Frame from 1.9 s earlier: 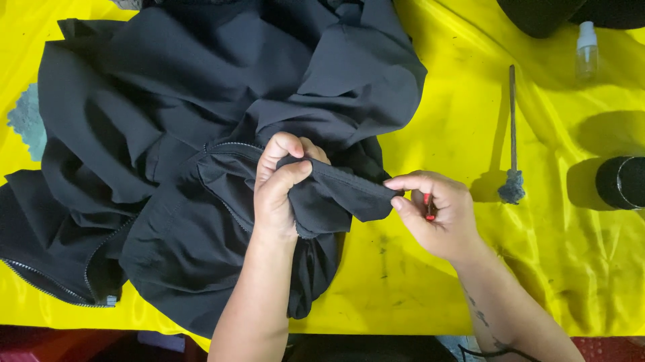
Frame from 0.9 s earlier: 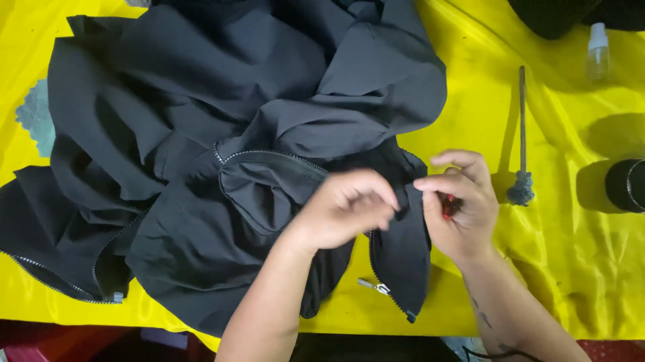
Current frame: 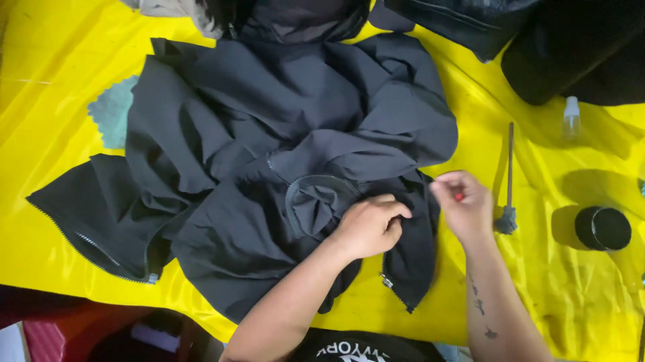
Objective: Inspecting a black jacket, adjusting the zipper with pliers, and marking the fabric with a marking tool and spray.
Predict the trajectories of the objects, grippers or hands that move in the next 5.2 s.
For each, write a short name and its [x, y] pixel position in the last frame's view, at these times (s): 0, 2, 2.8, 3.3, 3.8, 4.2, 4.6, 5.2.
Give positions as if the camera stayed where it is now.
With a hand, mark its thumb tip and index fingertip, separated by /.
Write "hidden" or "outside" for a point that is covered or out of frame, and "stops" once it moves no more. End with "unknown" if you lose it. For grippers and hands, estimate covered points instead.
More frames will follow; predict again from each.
black zip jacket: [277, 161] [283, 171] [284, 160] [279, 88] [268, 107] [251, 112] [278, 145] [307, 168]
left hand: [399, 222]/[408, 217] outside [239, 244]/[199, 213] outside outside outside [51, 74]/[39, 52] [166, 281]/[172, 257]
right hand: [433, 187]/[437, 179] [340, 222]/[352, 182] [373, 230]/[368, 167] unknown

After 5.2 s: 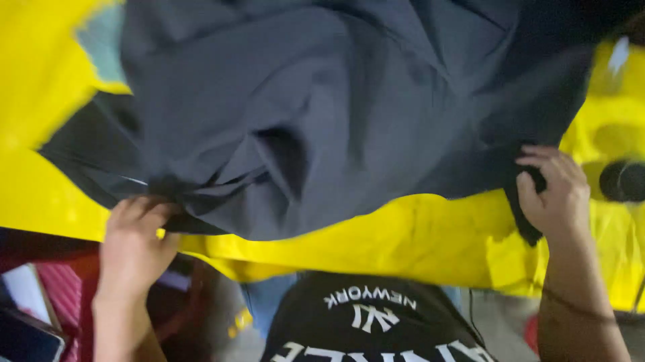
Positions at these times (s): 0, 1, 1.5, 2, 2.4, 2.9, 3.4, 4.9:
black zip jacket: [322, 111] [322, 147] [317, 146] [317, 121] stops
stick with blue-grey cloth tip: [543, 176] [543, 176] [543, 176] [543, 176] [544, 176] outside outside outside
left hand: [171, 231]/[177, 208] [281, 135]/[269, 134] [360, 223]/[354, 182] [306, 221]/[304, 192] [311, 222]/[306, 195] [300, 224]/[298, 197] [299, 223]/[298, 194] [308, 222]/[310, 196]
right hand: [524, 170]/[519, 163] [372, 164]/[388, 124] [442, 178]/[466, 151] [528, 180]/[541, 167] [537, 182]/[550, 167] [634, 186]/[638, 174] outside [633, 176]/[637, 178]

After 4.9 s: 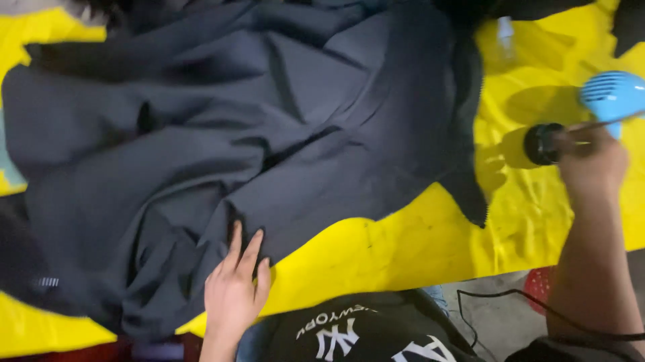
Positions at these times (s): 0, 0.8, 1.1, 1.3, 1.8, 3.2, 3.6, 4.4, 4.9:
stick with blue-grey cloth tip: [605, 123] [392, 203] [327, 228] [378, 191] [362, 186] [328, 203] [316, 202] [312, 175] [346, 184]
left hand: [266, 262]/[262, 235] [304, 267]/[294, 239] [298, 266]/[290, 242] [301, 267]/[291, 242] [301, 267]/[293, 242] [254, 261]/[250, 244] [248, 261]/[244, 243] [247, 262]/[246, 248] [251, 261]/[247, 249]
right hand: [564, 134]/[568, 133] [347, 218]/[355, 216] [296, 228]/[302, 225] [339, 204]/[341, 204] [332, 207]/[333, 205] [292, 224]/[291, 223] [290, 222]/[294, 220] [284, 221]/[285, 214] [305, 218]/[311, 212]

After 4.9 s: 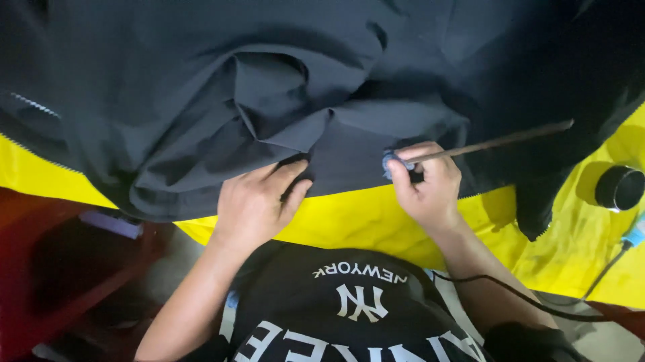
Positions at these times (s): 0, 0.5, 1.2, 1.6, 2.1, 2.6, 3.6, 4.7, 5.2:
black zip jacket: [333, 75] [333, 75] [333, 75] [333, 75] [334, 61] [328, 59] stops
stick with blue-grey cloth tip: [469, 149] [440, 190] [480, 147] [423, 151] [526, 148] [499, 118] [482, 139] [483, 149] [475, 180]
left hand: [308, 185]/[306, 170] [309, 187]/[306, 172] [345, 211]/[346, 180] [345, 210]/[347, 181] [304, 190]/[308, 166] [304, 133]/[297, 121] [369, 151]/[371, 115] stops
right hand: [386, 164]/[395, 160] [379, 185]/[389, 182] [406, 162]/[414, 155] [355, 174]/[364, 164] [473, 154]/[465, 158] [434, 146]/[426, 141] [404, 162]/[409, 155] [407, 169]/[413, 165] [402, 178]/[407, 176]

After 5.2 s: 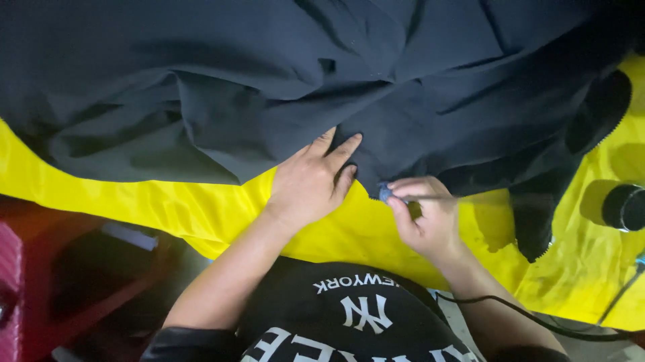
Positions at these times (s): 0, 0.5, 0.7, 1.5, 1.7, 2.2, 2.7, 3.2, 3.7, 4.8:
black zip jacket: [322, 85] [322, 85] [322, 85] [322, 85] [322, 85] [322, 85] [322, 85] [322, 85] [322, 85] [313, 61]
stick with blue-grey cloth tip: [459, 198] [460, 199] [450, 174] [395, 171] [425, 194] [379, 161] [406, 150] [436, 155] [476, 176] [426, 209]
left hand: [351, 170]/[360, 138] [351, 169]/[360, 137] [343, 165]/[357, 138] [316, 156]/[325, 135] [311, 159]/[324, 135] [310, 156]/[322, 141] [311, 159]/[319, 139] [315, 157]/[321, 142] [322, 161]/[322, 140] [381, 168]/[388, 159]
right hand: [388, 195]/[394, 193] [389, 195]/[396, 193] [388, 185]/[393, 181] [344, 181]/[352, 174] [361, 201]/[368, 196] [332, 185]/[338, 177] [335, 181]/[341, 173] [363, 184]/[369, 178] [410, 177]/[411, 182] [390, 202]/[399, 180]

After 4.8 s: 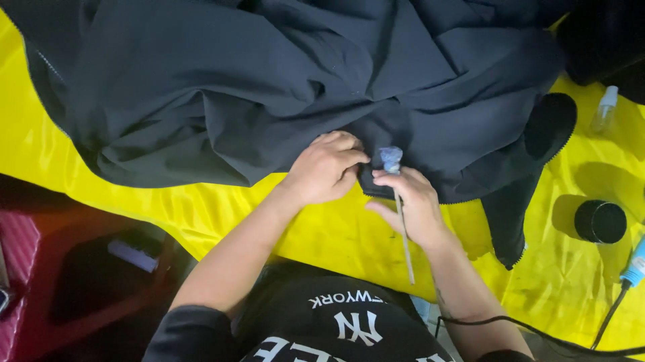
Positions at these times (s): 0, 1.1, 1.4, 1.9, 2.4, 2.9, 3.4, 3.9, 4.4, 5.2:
black zip jacket: [307, 90] [292, 104] [295, 104] [298, 103] [296, 105] [302, 98] [296, 97] [290, 96] [296, 98] [298, 104]
stick with blue-grey cloth tip: [399, 206] [401, 209] [414, 193] [411, 180] [429, 167] [407, 171] [409, 180] [386, 170] [369, 170] [409, 170]
left hand: [358, 169]/[365, 163] [261, 147]/[263, 135] [346, 187]/[347, 183] [344, 193]/[340, 196] [339, 189]/[337, 185] [338, 196]/[337, 190] [326, 191]/[329, 186] [318, 191]/[319, 191] stops
right hand: [369, 201]/[375, 180] [370, 207]/[377, 199] [375, 183]/[375, 166] [362, 182]/[356, 180] [379, 178]/[375, 183] [375, 192]/[375, 192] [370, 195]/[369, 191] [354, 186]/[358, 184] [339, 174]/[340, 172] [370, 187]/[368, 186]

